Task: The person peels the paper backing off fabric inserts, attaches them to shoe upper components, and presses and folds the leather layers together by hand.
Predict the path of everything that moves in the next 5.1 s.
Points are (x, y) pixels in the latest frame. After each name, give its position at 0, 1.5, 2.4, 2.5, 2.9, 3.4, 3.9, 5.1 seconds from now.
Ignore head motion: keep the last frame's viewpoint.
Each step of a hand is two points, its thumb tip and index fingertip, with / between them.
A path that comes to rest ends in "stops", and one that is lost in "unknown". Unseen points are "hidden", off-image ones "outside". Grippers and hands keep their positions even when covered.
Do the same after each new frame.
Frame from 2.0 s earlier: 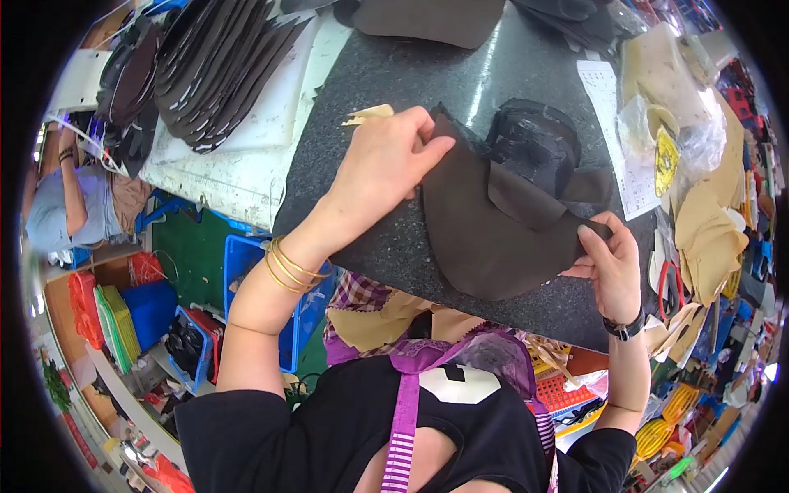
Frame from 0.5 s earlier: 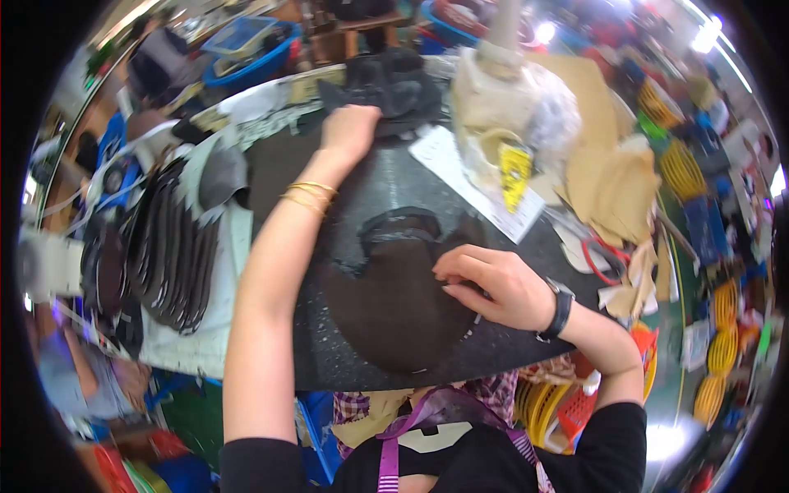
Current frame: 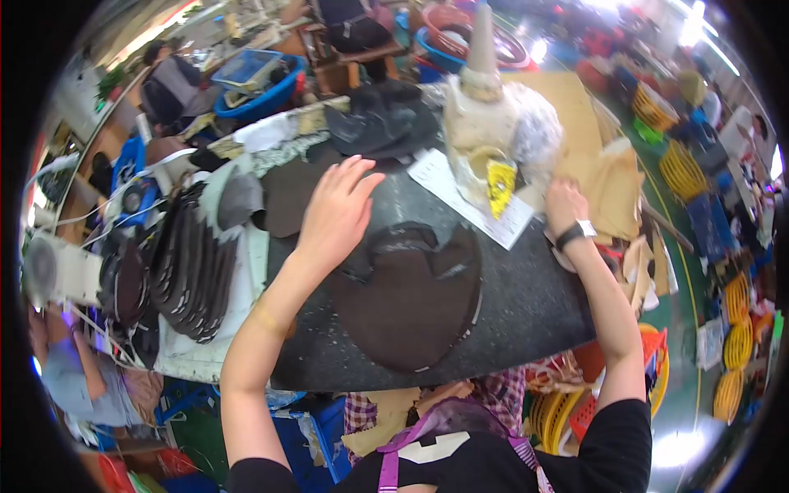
black shoe upper: (385, 121) (335, 136) (355, 301) stops
white serrated fabric insert: hidden hidden (401, 334) (396, 329) (355, 337) (369, 381) (369, 369) (359, 345)
tan paper backing: hidden hidden hidden hidden hidden (306, 369) (338, 436) hidden
left hand: (366, 202)/(380, 175) (254, 182)/(259, 171) (367, 343)/(381, 346) (356, 352)/(369, 358) (310, 331)/(324, 338) (247, 326)/(267, 347) (344, 353)/(342, 363) (313, 233)/(307, 223)
right hand: (554, 190)/(556, 190) (381, 110)/(385, 110) (395, 293)/(394, 277) (394, 284)/(394, 268) (366, 317)/(329, 300) (435, 386)/(425, 375) (433, 336)/(448, 329) (352, 251)/(323, 210)

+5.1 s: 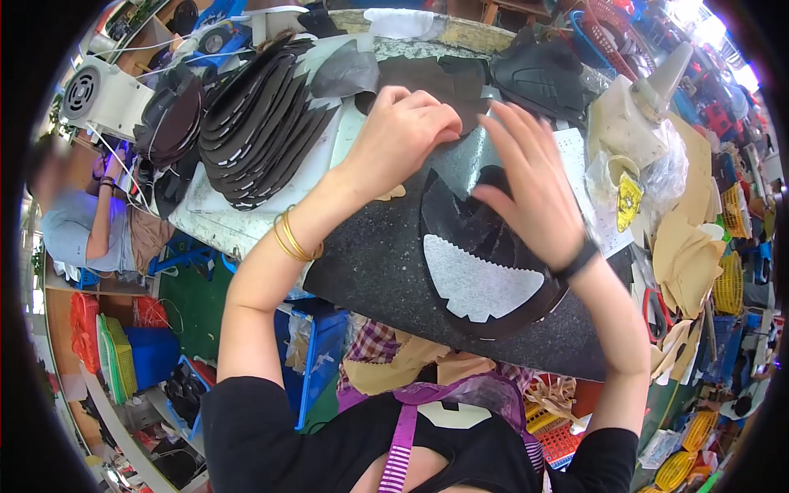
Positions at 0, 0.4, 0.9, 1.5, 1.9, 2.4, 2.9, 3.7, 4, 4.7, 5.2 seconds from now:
brown leather lining piece: (438, 89) (434, 125) (438, 201) (474, 139) (470, 121) (491, 140) (496, 151) (538, 223) (548, 242) (549, 202) (471, 292)
left hand: (449, 143)/(448, 129) (414, 101)/(414, 86) (387, 223)/(413, 227) (480, 167)/(487, 194) (494, 166)/(512, 179) (482, 169)/(495, 180) (527, 254)/(545, 253) (471, 286)/(460, 223) (463, 246)/(473, 228) (414, 181)/(448, 181) (424, 245)/(490, 226)
right hand: (488, 186)/(487, 127) (459, 130)/(453, 109) (470, 270)/(437, 237) (528, 237)/(533, 200) (534, 176)/(528, 145) (522, 185)/(508, 161) (505, 134)/(510, 147) (526, 175)/(530, 172) (543, 184)/(545, 186) (557, 162)/(553, 163) (585, 301)/(554, 273)

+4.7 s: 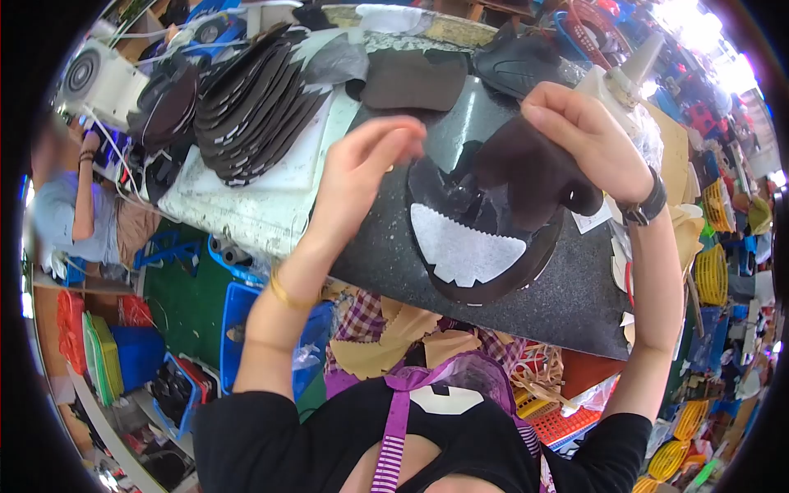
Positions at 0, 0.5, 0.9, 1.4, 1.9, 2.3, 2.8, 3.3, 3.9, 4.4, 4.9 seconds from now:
brown leather lining piece: (528, 173) (457, 259) (446, 256) (478, 230) (471, 251) (472, 240) (467, 240) (454, 230) (464, 226) (464, 226) hidden
black shoe upper: (518, 64) (518, 64) (518, 64) (518, 64) (518, 64) (518, 64) (518, 64) (518, 64) (527, 67) (511, 122) (479, 217)
left hand: (406, 140)/(434, 145) (415, 193)/(473, 182) (426, 199)/(485, 191) (450, 204)/(491, 184) (415, 175)/(414, 182) (419, 167)/(410, 175) (479, 300)/(485, 248) (475, 296)/(484, 256) (510, 89)/(509, 88) unknown
right hand: (531, 120)/(528, 125) (567, 244)/(535, 223) (535, 253)/(539, 269) (532, 242)/(524, 228) (506, 230)/(505, 234) (504, 211)/(504, 221) (518, 219)/(521, 223) (523, 239)/(520, 224) (522, 103)/(524, 96) unknown

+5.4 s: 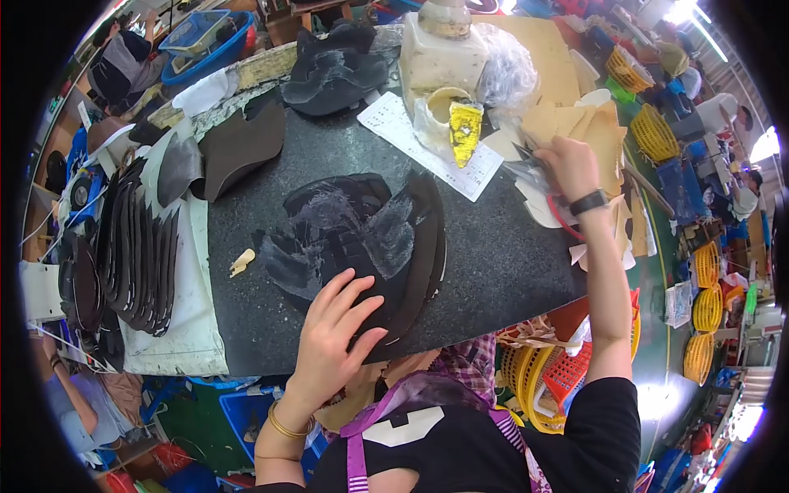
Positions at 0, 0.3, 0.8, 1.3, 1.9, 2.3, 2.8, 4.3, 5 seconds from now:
white serrated fabric insert: hidden (432, 276) (357, 308) (342, 403) (390, 404) (330, 346) (332, 348) (319, 325) (319, 325)
tan paper backing: hidden hidden hidden hidden hidden (271, 363) (285, 441) hidden hidden
brown leather lining piece: (242, 145) (242, 145) (242, 145) (242, 145) (242, 145) (242, 145) (242, 145) (267, 184) (258, 197)
left hand: (378, 329)/(375, 300) (403, 310)/(393, 265) (343, 352)/(351, 363) (329, 329)/(357, 344) (341, 354)/(345, 366) (273, 311)/(301, 314) (262, 354)/(308, 352) (168, 247)/(230, 257) (219, 279)/(244, 286)
right hand: (552, 148)/(555, 144) (487, 253)/(478, 232) (405, 276)/(395, 251) (367, 348)/(335, 325) (370, 340)/(343, 317) (386, 328)/(361, 326) (415, 309)/(421, 296) (249, 221)/(223, 217) (248, 282)/(226, 254)

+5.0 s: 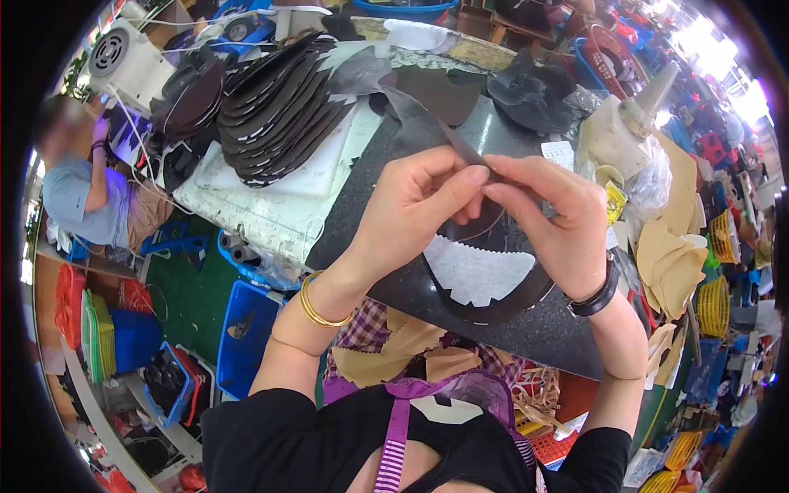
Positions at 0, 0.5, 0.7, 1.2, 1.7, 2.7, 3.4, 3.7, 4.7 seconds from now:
brown leather lining piece: (450, 145) (486, 167) (485, 168) (494, 164) (471, 131) (499, 273) (499, 229) (482, 291) (487, 256)
left hand: (482, 172)/(482, 194) (475, 127)/(482, 161) (476, 126)/(481, 162) (474, 123)/(485, 155) (504, 197)/(507, 194) (439, 199)/(504, 208) (446, 233)/(484, 215) (432, 271)/(444, 258) (465, 252)/(458, 226)
right hand: (495, 193)/(494, 162) (506, 127)/(494, 134) (500, 132)/(499, 139) (512, 120)/(503, 127) (480, 112)/(490, 111) (624, 204)/(565, 195) (566, 263)/(578, 243) (549, 281)/(550, 263) (529, 235)/(530, 244)

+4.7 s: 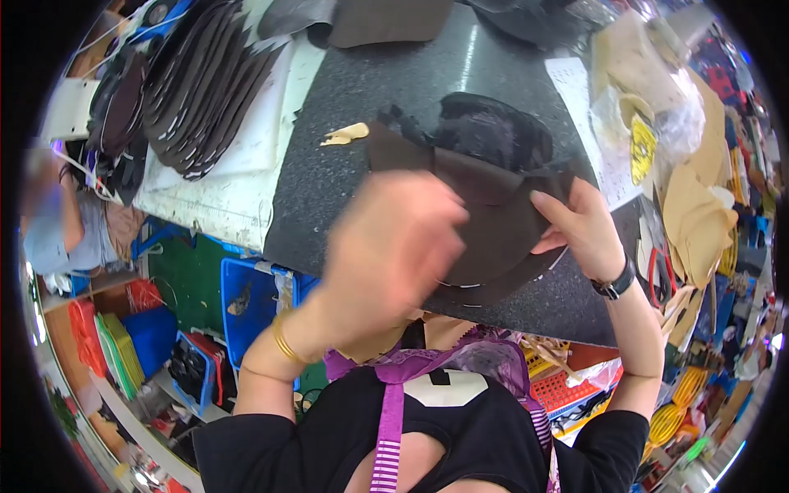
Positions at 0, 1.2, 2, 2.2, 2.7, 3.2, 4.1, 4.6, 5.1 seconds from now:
brown leather lining piece: (481, 222) (388, 172) stops
black shoe upper: (530, 18) (531, 6) (485, 183) stops
white serrated fabric insert: hidden hidden hidden hidden (602, 292) (537, 331) (446, 345) (465, 249) (466, 246)
left hand: (446, 235)/(432, 201) (534, 44)/(531, 25) (465, 297)/(474, 242) (466, 278)/(481, 240) (543, 303)/(550, 275) (519, 348)/(493, 357) (352, 306)/(396, 300) (423, 212)/(409, 211) (390, 33)/(375, 18)
right hand: (538, 192)/(538, 200) (558, 140)/(567, 117) (652, 228)/(651, 228) (674, 202)/(673, 205) (629, 293)/(644, 274) (553, 287)/(569, 242) (517, 345)/(530, 334) (518, 261)/(541, 254) (524, 238)/(539, 216)

